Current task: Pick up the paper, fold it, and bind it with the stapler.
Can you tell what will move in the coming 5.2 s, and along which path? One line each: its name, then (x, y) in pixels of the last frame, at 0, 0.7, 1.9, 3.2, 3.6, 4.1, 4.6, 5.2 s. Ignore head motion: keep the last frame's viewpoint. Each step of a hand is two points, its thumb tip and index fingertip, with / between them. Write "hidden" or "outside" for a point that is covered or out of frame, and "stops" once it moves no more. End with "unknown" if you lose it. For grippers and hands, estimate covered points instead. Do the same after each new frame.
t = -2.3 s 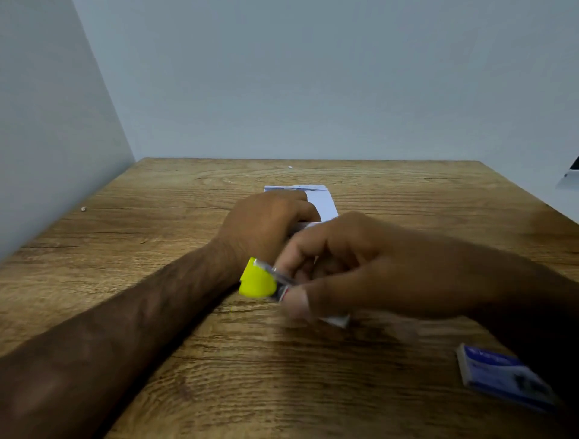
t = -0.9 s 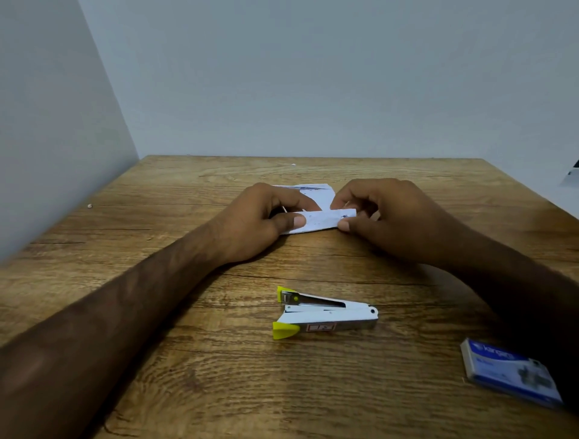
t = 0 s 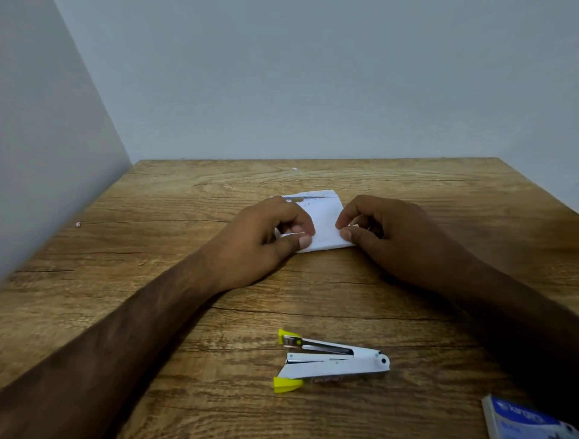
white paper sheet: (318, 221) (316, 224) (300, 229) (329, 200) (335, 207) (336, 204) (329, 202) (327, 178)
white and yellow stapler: (330, 361) (330, 361) (349, 279) (338, 264) (341, 258) (340, 256) (346, 250) (337, 241)
left hand: (307, 240)/(310, 231) (320, 263)/(313, 257) (292, 261)/(292, 258) (303, 238)/(308, 227) (305, 237)/(306, 225) (306, 238)/(303, 224) (305, 233)/(282, 208) (338, 231)/(344, 200)
right hand: (345, 231)/(340, 229) (348, 262)/(342, 254) (326, 288)/(321, 282) (318, 245)/(302, 256) (319, 230)/(303, 248) (321, 234)/(299, 245) (332, 229)/(314, 247) (320, 231)/(308, 219)

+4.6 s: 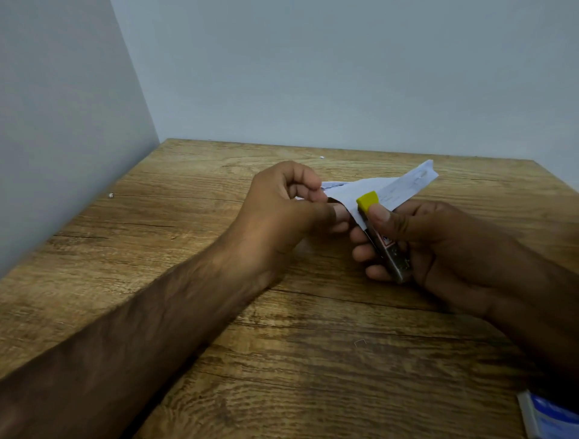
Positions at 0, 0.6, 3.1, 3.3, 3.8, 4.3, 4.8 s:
white paper sheet: (371, 188) (373, 163) (351, 205) (359, 214) (362, 225) (444, 216) (530, 187)
white and yellow stapler: (384, 238) (374, 230) (340, 373) stops
left hand: (341, 218)/(321, 191) (380, 218)/(385, 188) (332, 231)/(348, 218) (341, 242)/(344, 221) (346, 245)/(330, 196) (429, 235)/(424, 225) (516, 201)/(503, 200)
right hand: (374, 215)/(352, 233) (365, 215)/(347, 204) (369, 271)/(361, 254) (374, 250)/(356, 233) (372, 258)/(352, 243) (452, 242)/(433, 228) (554, 205)/(530, 198)

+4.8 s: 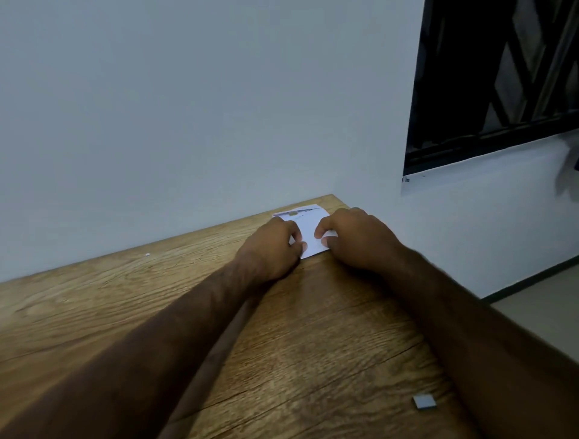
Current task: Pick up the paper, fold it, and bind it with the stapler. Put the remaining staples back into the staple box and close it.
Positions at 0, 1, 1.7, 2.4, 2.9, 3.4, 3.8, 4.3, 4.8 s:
left hand: (304, 242)/(299, 242) (292, 247)/(289, 234) (238, 367)/(245, 359) outside outside/(214, 426) outside outside outside outside
right hand: (327, 236)/(315, 235) (334, 232)/(319, 214) (313, 292)/(295, 279) (385, 423)/(352, 376) outside outside outside outside/(389, 413) outside

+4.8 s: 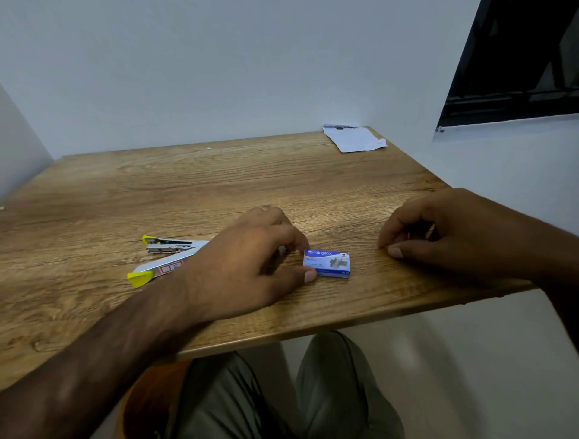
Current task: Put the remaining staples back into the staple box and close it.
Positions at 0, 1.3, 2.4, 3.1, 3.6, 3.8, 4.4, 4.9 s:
blue staple box: (327, 263) (312, 265) (307, 268) (292, 276) (300, 271) stops
small strip of staples: hidden hidden (365, 256) (261, 270) stops
left hand: (318, 270)/(313, 251) (292, 281)/(288, 263) (281, 286)/(277, 258) (280, 288)/(268, 259) (280, 287)/(265, 261) (280, 287)/(271, 264) (281, 277)/(288, 269) (280, 272)/(286, 272)
right hand: (392, 251)/(382, 249) (339, 240)/(349, 253) (370, 256)/(352, 245) (267, 273)/(254, 266) (300, 274)/(287, 239) (312, 301)/(296, 255) (312, 291)/(294, 259) (313, 286)/(293, 258)

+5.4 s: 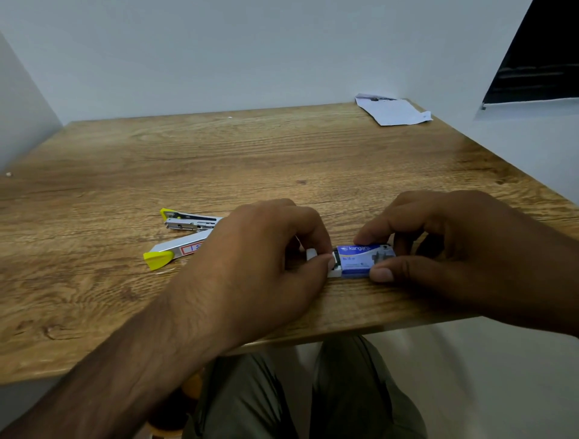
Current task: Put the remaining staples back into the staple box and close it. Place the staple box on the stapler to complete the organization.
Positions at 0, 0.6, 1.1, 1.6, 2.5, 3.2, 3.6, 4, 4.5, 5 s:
white and yellow stapler: (188, 235) (188, 235) (188, 235) (188, 235) (188, 235) (195, 232) (197, 236) (201, 238) (215, 241) (219, 245)
blue staple box: (359, 260) (356, 264) (351, 263) (350, 264) (347, 262) (318, 256) stops
left hand: (341, 254)/(334, 255) (330, 257)/(338, 253) (332, 256)/(323, 260) (319, 279)/(317, 268) (335, 277)/(323, 260) (177, 267)/(179, 206) (179, 262)/(161, 230) (186, 265)/(172, 228) (209, 262)/(201, 220) (214, 261)/(201, 227)
right hand: (375, 277)/(344, 243) (368, 277)/(333, 246) (365, 277)/(334, 243) (365, 282)/(334, 245) (351, 287)/(319, 257) (313, 294)/(269, 217) (290, 287)/(254, 220) unknown

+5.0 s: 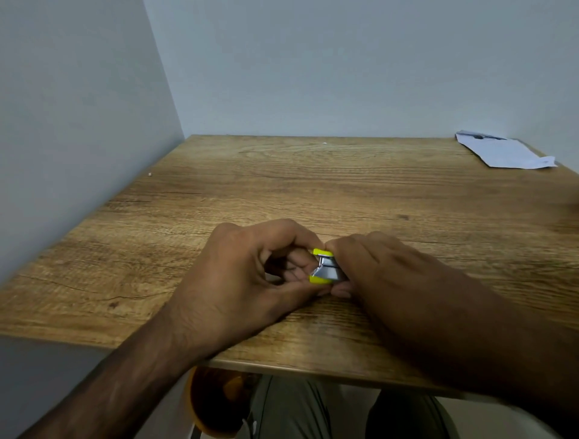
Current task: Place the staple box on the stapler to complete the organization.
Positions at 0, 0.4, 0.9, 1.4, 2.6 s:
white and yellow stapler: (335, 269) (344, 270) (364, 275) (364, 282) (366, 250)
blue staple box: (477, 309) (477, 309) (477, 309) (390, 259) (371, 236)
left hand: (331, 284)/(323, 250) (335, 290)/(332, 245) (344, 302)/(331, 260) (347, 306)/(332, 262) (353, 256)/(354, 229)

